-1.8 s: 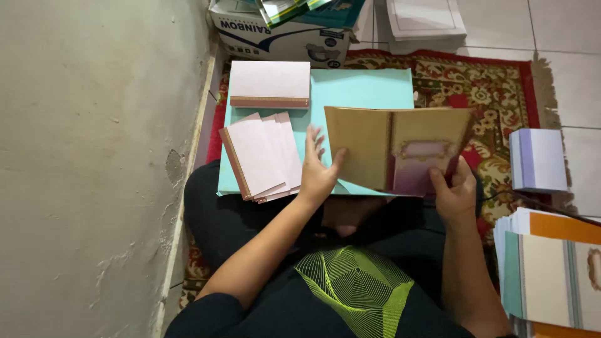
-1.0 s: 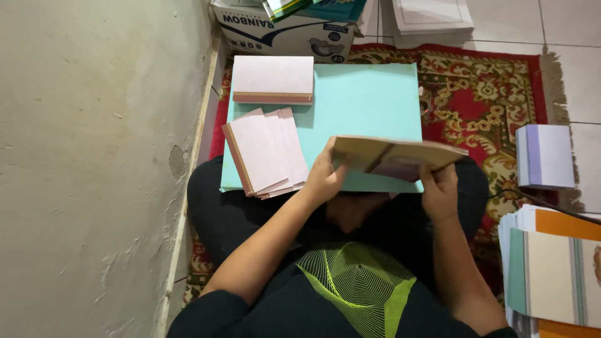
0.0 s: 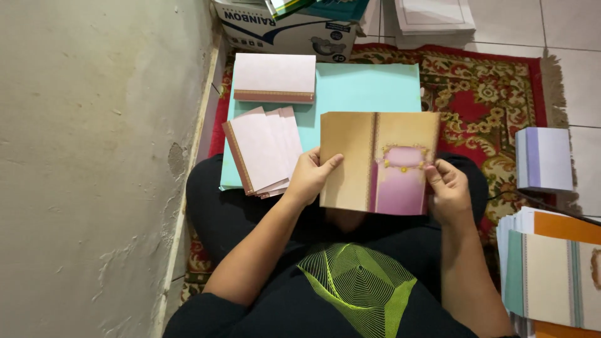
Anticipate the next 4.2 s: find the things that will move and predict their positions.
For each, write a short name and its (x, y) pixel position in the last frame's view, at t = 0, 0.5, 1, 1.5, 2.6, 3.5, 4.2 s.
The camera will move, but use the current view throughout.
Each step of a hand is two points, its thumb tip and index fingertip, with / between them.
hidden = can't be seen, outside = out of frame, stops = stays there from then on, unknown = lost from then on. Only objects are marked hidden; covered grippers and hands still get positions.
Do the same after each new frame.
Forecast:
stack of unfolded yellow and pink cards: (377, 162) (373, 150) (391, 148) stops
yellow and pink invitation card: hidden hidden (378, 151) (372, 149) (353, 152) (352, 155) (316, 170)
left hand: (344, 154)/(340, 155) (346, 147)/(321, 112) (377, 161)/(376, 136) (367, 163)/(374, 140) (366, 140)/(365, 115) (365, 142)/(364, 117) (326, 200)/(342, 180)
right hand: (427, 165)/(422, 167) (418, 156)/(416, 157) (419, 155)/(426, 140) (377, 174)/(374, 151) (373, 144)/(372, 119) (375, 148)/(373, 123) (384, 173)/(377, 150)

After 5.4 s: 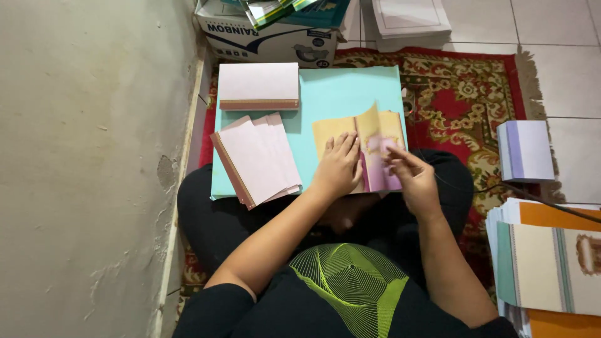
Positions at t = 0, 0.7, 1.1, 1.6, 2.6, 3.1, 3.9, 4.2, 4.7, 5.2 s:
yellow and pink invitation card: (362, 153) (337, 156) (336, 159) (332, 159) (331, 164) (236, 159) (236, 173) stops
yellow and pink invitation card: hidden hidden hidden hidden hidden (360, 154) (360, 154) (359, 155) (356, 155) (337, 158)
left hand: (360, 164)/(359, 140) (354, 152)/(357, 126) (350, 147)/(354, 123) (347, 148)/(350, 123) (347, 225)/(358, 175) (268, 187)/(275, 166) (361, 170)/(358, 147) (361, 171)/(359, 147) (358, 174)/(358, 149) (358, 157)/(358, 137)
right hand: (390, 163)/(388, 147) (365, 186)/(355, 164) (360, 170)/(353, 145) (366, 192)/(357, 165) (371, 182)/(363, 160) (380, 173)/(390, 153) (377, 175)/(406, 147) (377, 174)/(400, 147) (366, 176)/(354, 158) (359, 196)/(355, 166)

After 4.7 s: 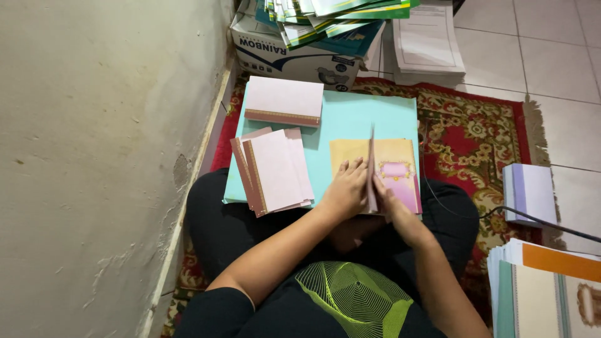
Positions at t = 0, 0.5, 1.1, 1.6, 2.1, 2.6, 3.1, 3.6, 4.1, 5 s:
yellow and pink invitation card: (370, 174) (350, 175) (349, 176) (348, 175) (349, 176) (348, 175) (348, 174) (348, 181) (289, 174) (279, 171)
left hand: (370, 192)/(371, 168) (371, 176)/(373, 157) (365, 169)/(370, 146) (360, 168)/(362, 143) (359, 169)/(361, 143) (366, 161)/(367, 138) (369, 153)/(368, 134) (360, 216)/(375, 189) (304, 197)/(312, 181) (370, 182)/(371, 157)
right hand: (380, 194)/(368, 176) (367, 214)/(367, 185) (372, 191)/(366, 166) (371, 175)/(363, 149) (373, 205)/(366, 180) (368, 169)/(369, 146) (373, 188)/(371, 161) (373, 160)/(371, 139) (372, 163)/(373, 144) (383, 176)/(383, 164)

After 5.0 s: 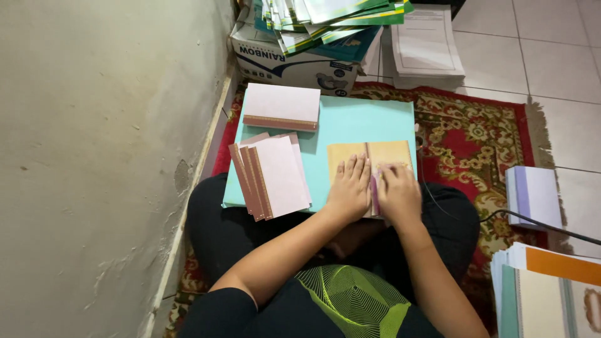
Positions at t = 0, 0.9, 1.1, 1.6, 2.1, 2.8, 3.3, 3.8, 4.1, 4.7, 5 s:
yellow and pink invitation card: (372, 178) (375, 177) (374, 178) (373, 175) (355, 176) (350, 178) stops
left hand: (368, 187)/(369, 161) (372, 188)/(372, 163) (372, 187)/(372, 163) (371, 189)/(372, 166) (339, 161)/(344, 144) (370, 174)/(371, 153) (367, 176)/(368, 154) (364, 177)/(364, 156) (364, 177)/(363, 160) (363, 175)/(364, 149) (367, 167)/(366, 145)
right hand: (381, 180)/(381, 169) (412, 193)/(420, 175) (409, 196)/(423, 172) (403, 193)/(382, 173) (365, 204)/(363, 180) (370, 211)/(365, 188) (376, 211)/(366, 186) (368, 180)/(361, 154) (373, 188)/(368, 161) (373, 173)/(366, 147) (378, 213)/(372, 183)

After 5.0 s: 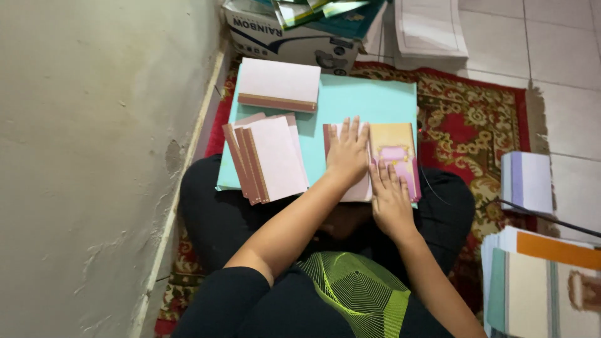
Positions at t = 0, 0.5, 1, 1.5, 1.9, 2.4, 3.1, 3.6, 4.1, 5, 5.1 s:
yellow and pink invitation card: (347, 161) (345, 160) (343, 160) (318, 154) (275, 159) stops
yellow and pink invitation card: hidden hidden hidden (374, 161) (374, 161) (374, 161) (374, 159) (375, 156) (364, 160) (348, 161) (348, 161)
left hand: (367, 149)/(366, 126) (361, 148)/(360, 122) (364, 183)/(369, 160) (328, 202)/(340, 184) (291, 206)/(295, 175) (373, 177)/(374, 154) (372, 179)/(372, 155) (370, 180)/(372, 155) (360, 159)/(365, 149) (366, 159)/(364, 129) (365, 156)/(363, 130)
right hand: (376, 197)/(371, 166) (369, 153)/(364, 128) (371, 196)/(366, 166) (371, 192)/(372, 165) (398, 179)/(406, 164) (387, 184)/(419, 168) (408, 177)/(415, 157) (411, 193)/(414, 176) (371, 195)/(368, 171) (379, 196)/(367, 174) (376, 184)/(364, 160)

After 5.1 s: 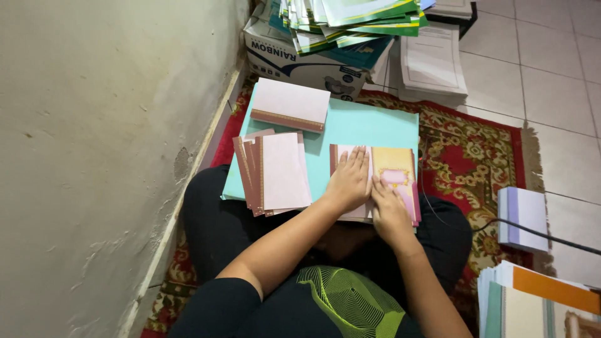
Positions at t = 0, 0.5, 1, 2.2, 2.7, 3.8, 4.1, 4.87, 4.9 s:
yellow and pink invitation card: (351, 182) (351, 181) (351, 181) (349, 182) (351, 190) (282, 172) stops
left hand: (368, 179)/(368, 154) (367, 177)/(367, 151) (370, 170)/(368, 147) (367, 171)/(370, 148) (359, 246)/(378, 209) (363, 199)/(376, 176) (373, 198)/(377, 175) stops
right hand: (377, 207)/(367, 183) (372, 175)/(368, 151) (376, 209)/(373, 181) (372, 197)/(370, 169) (381, 196)/(382, 175) (375, 197)/(379, 176) (387, 194)/(389, 179) (401, 203)/(420, 187) (401, 203)/(419, 187)

